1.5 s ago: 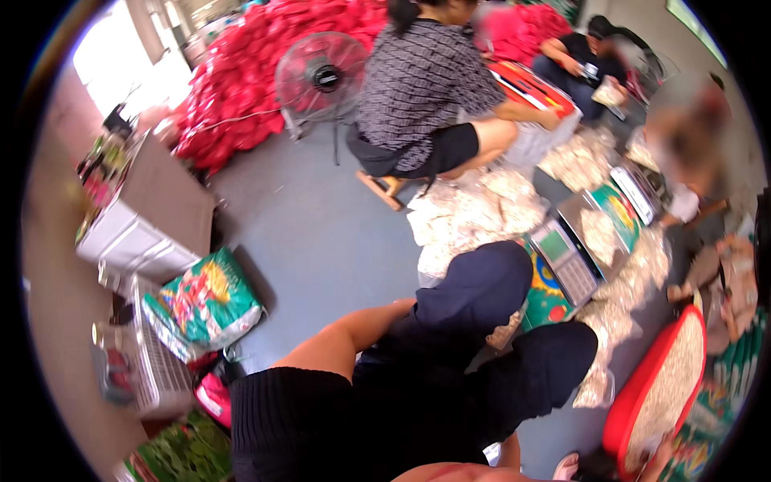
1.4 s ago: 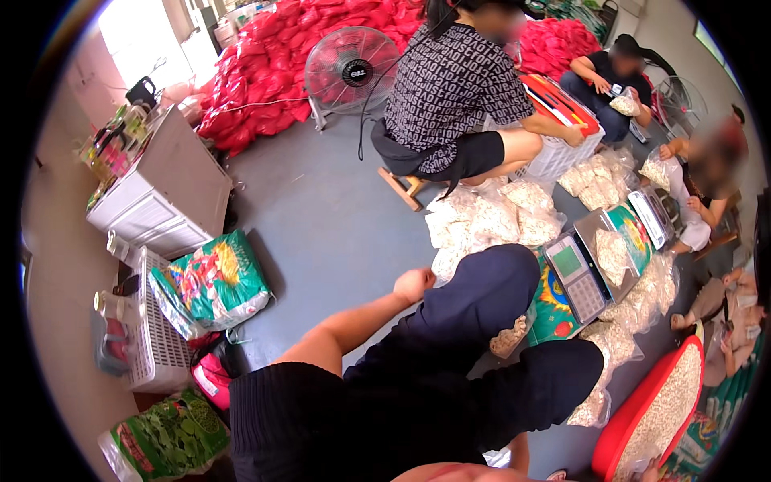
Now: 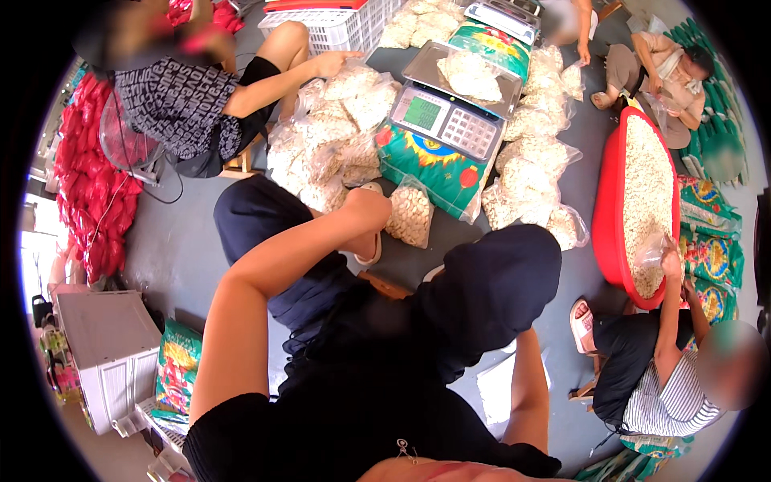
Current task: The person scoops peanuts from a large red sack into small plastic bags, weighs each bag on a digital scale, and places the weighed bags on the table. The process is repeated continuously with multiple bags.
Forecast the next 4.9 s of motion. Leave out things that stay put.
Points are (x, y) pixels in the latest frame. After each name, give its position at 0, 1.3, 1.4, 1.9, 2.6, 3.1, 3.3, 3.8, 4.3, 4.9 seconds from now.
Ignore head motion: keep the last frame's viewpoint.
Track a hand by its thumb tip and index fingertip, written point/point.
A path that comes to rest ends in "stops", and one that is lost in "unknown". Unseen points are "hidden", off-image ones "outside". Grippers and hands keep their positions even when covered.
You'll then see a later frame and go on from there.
nearly empty clear plastic bag: hidden (501, 248) (500, 251) (502, 257) (488, 269) (492, 269) (489, 272) hidden hidden (482, 285)
left hand: (373, 221)/(373, 218) (400, 92)/(399, 91) (419, 67)/(418, 63) (462, 57)/(464, 57) (470, 67)/(472, 67) (463, 68)/(469, 68) (437, 71)/(443, 69) (409, 180)/(410, 183) (406, 205)/(407, 208) (456, 53)/(455, 44)
right hand: (505, 287)/(505, 275) (517, 239)/(514, 237) (515, 242)/(511, 240) (510, 248)/(507, 247) (502, 258)/(498, 256) (505, 258)/(501, 256) (502, 266)/(500, 263) (505, 301)/(504, 298) (502, 302)/(500, 299) (495, 291)/(493, 287)

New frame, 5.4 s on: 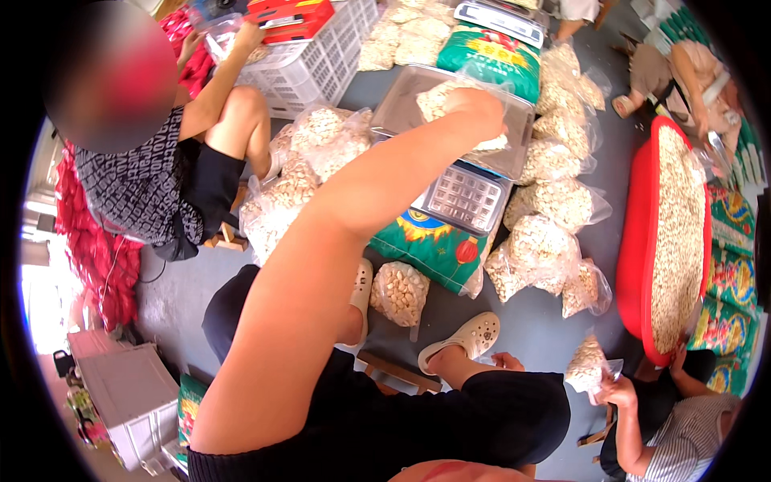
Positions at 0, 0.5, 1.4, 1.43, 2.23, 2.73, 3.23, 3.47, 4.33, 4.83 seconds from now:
clear bag of peanuts: (455, 108) (352, 92) (321, 135) stops
clear bag of peanuts: (400, 294) (400, 294) (400, 294) (400, 294) (402, 287) (398, 291) (399, 286) (403, 287) (445, 104) (460, 113)
nearly empty clear plastic bag: (485, 360) (494, 357) (523, 346) (525, 348) hidden hidden hidden hidden hidden (580, 352)
left hand: (506, 125)/(480, 115) (343, 34)/(344, 49) (370, 278)/(363, 276) (372, 286)/(368, 283) (387, 319)/(389, 313) (396, 344)/(393, 340) (395, 318)/(400, 310) (399, 312)/(399, 309) (445, 78)/(434, 72) (465, 112)/(456, 103)
right hand: (491, 366)/(498, 358) (506, 357)/(508, 350) (574, 322)/(566, 311) (573, 329)/(566, 317) unknown

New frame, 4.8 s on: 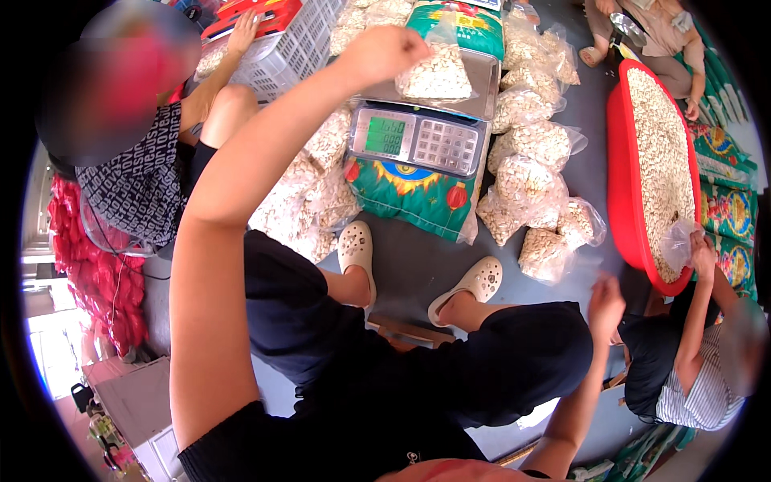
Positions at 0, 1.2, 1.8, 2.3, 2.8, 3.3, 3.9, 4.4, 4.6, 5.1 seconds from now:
nearly empty clear plastic bag: (583, 272) (485, 224) (419, 243) (391, 207) (376, 281) (380, 276) (383, 280) (386, 280) (386, 282) (393, 281)
left hand: (430, 62)/(422, 58) (439, 218)/(440, 220) (362, 213)/(367, 227) (358, 180)/(371, 166) (367, 246)/(379, 248) (361, 240)/(372, 243) (368, 240)/(378, 246) (371, 241)/(382, 246) (373, 244)/(383, 248) (379, 242)/(388, 244)
right hand: (599, 283)/(599, 276) (588, 235)/(614, 217) (476, 251)/(484, 244) (434, 194)/(440, 185) (453, 44)/(448, 37) (467, 86)/(463, 87) (425, 68)/(429, 63) (428, 67)/(442, 67) (413, 66)/(432, 59) (436, 49)/(444, 47)

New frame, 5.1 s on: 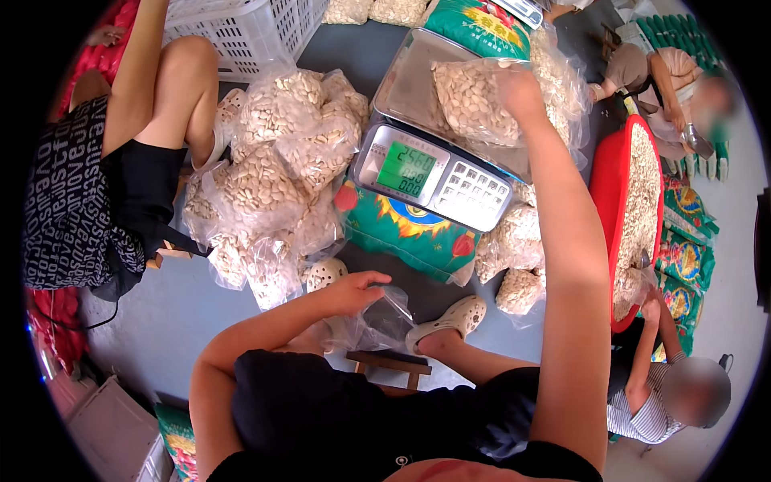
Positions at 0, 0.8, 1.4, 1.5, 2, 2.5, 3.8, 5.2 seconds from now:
clear bag of peanuts: (477, 101) (476, 102) (476, 102) (476, 102) (476, 102) (474, 108) (302, 105) (317, 152)
nearly empty clear plastic bag: (379, 321) (400, 297) (386, 298) (388, 302) (393, 313) stops
clear bag of peanuts: (520, 234) (520, 234) (520, 234) (520, 234) (520, 234) (520, 234) (523, 234) (558, 140)
left hand: (379, 292)/(386, 292) (384, 280)/(392, 277) (380, 280)/(387, 276) (382, 289)/(384, 281) (434, 198)/(413, 163) (508, 102)/(469, 70) (257, 48)/(256, 61) (341, 194)/(338, 191)
right hand: (491, 67)/(496, 65) (390, 295)/(392, 306) (402, 319)/(396, 313) (429, 327)/(422, 324) (538, 321)/(538, 312) (505, 353)/(501, 345) (523, 242)/(537, 238) (597, 104)/(590, 111)

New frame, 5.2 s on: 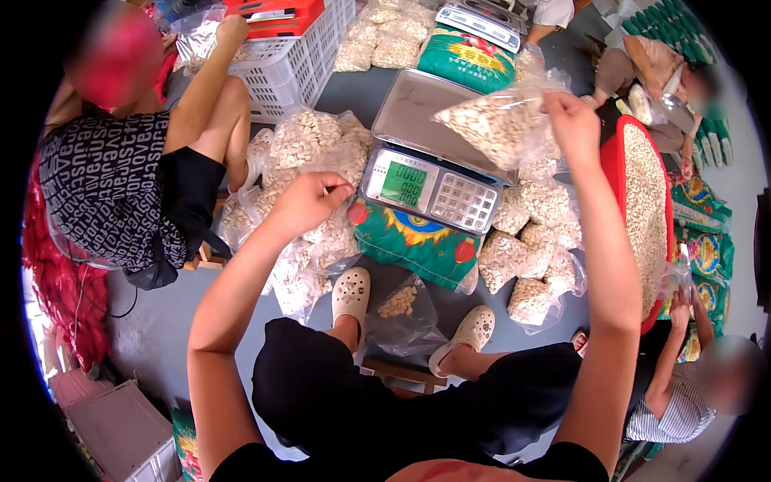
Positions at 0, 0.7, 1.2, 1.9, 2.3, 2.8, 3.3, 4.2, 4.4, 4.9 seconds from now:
nearly empty clear plastic bag: (405, 317) (409, 317) (408, 313) (407, 309) (408, 307) (411, 309) (412, 307) (401, 306) stops
clear bag of peanuts: (500, 125) (443, 142) (443, 142) (439, 123) (452, 122) (448, 124) (448, 121) (457, 123) stops
left hand: (349, 195)/(348, 195) (397, 345)/(375, 329) (399, 311)/(394, 304) (399, 304)/(396, 304) (398, 300)/(392, 302) (399, 300)/(392, 302) (403, 301)/(398, 302) (402, 278)/(402, 286) (404, 286)/(405, 287) (393, 276)/(395, 276)
right hand: (545, 95)/(546, 105) (446, 340)/(458, 330) (441, 267)/(447, 259) (467, 114)/(464, 109) (486, 118)/(491, 113) (445, 121)/(466, 104) (465, 98)/(469, 90) (405, 292)/(406, 291) (396, 288)/(390, 290) (417, 279)/(413, 278)

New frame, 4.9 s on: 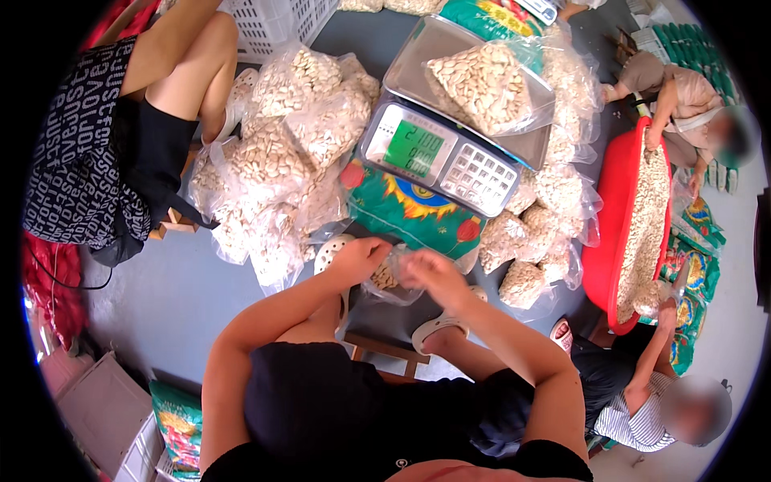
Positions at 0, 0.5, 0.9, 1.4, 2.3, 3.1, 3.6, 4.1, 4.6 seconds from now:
nearly empty clear plastic bag: (390, 275) (402, 279) (404, 278) (403, 280) (398, 272) (399, 276) (406, 278) (401, 279) (399, 277)
left hand: (387, 250)/(388, 249) (394, 265)/(388, 263) (399, 275)/(393, 271) (382, 301)/(367, 291) (390, 288)/(389, 280) (387, 266)/(376, 251) (395, 290)/(393, 294) (384, 302)/(379, 303) (383, 299)/(379, 300)
right hand: (415, 259)/(410, 256) (477, 78)/(492, 55) (485, 64)/(485, 54) (520, 55)/(528, 50) (389, 276)/(387, 276) (539, 121)/(533, 103) (475, 81)/(483, 64) (488, 72)/(493, 64) (542, 49)/(546, 46)

